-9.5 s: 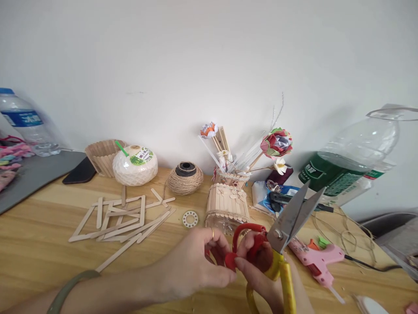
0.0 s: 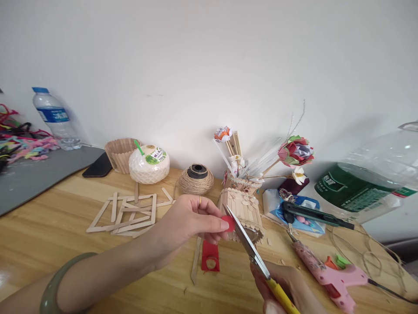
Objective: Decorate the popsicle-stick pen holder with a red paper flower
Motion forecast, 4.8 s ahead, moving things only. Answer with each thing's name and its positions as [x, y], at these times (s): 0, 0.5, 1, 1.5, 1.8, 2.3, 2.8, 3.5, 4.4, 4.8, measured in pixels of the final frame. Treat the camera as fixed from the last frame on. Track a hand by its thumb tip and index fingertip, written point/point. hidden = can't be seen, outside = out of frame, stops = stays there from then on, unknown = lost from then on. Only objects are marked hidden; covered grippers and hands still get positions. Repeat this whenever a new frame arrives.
scissors with red and yellow handles: hidden hidden [268, 259] [234, 279] [223, 287] stops
small red paper circle: [227, 224] [227, 221] [226, 218] [221, 204] [230, 222] [244, 260] [260, 224] [251, 202] [251, 204] [241, 227]
left hand: [233, 226]/[223, 226] [232, 223]/[223, 226] [231, 217]/[223, 220] [224, 202]/[217, 206] [235, 221]/[226, 223] [253, 259]/[240, 261] [248, 244]/[242, 243] [243, 235]/[236, 238] [239, 237]/[235, 240] [243, 235]/[235, 223]

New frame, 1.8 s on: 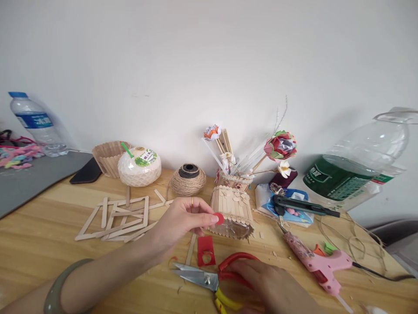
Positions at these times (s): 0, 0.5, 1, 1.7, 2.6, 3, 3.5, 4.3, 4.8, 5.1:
small red paper circle: [218, 218] [234, 254] [249, 218] [242, 198] [242, 199] [231, 222] [225, 231] [227, 231] [228, 237] [222, 230]
left hand: [223, 217]/[215, 220] [241, 252]/[230, 255] [237, 238]/[232, 237] [232, 230]/[226, 233] [229, 232]/[225, 236] [231, 230]/[225, 219] [231, 232]/[221, 229] [231, 232]/[224, 232] [233, 241]/[227, 240] [229, 235]/[229, 238]
right hand: [240, 307]/[225, 277] [240, 254]/[233, 257] [249, 214]/[250, 224] [239, 192]/[244, 200] [241, 196]/[248, 202] [236, 219]/[238, 229] [226, 238]/[223, 244] [228, 235]/[227, 242] [230, 239]/[228, 243] [237, 232]/[233, 242]

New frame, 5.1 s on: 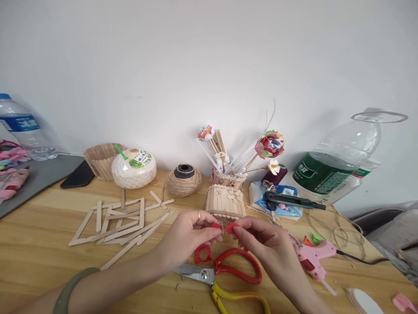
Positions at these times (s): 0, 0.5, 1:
small red paper circle: [216, 227] [233, 254] [247, 266]
small red paper circle: [232, 229] [245, 252] [263, 278]
left hand: [223, 230]/[223, 233] [236, 258]/[234, 267] [249, 265]/[245, 264]
right hand: [231, 227]/[227, 237] [243, 250]/[241, 259] [260, 276]/[259, 286]

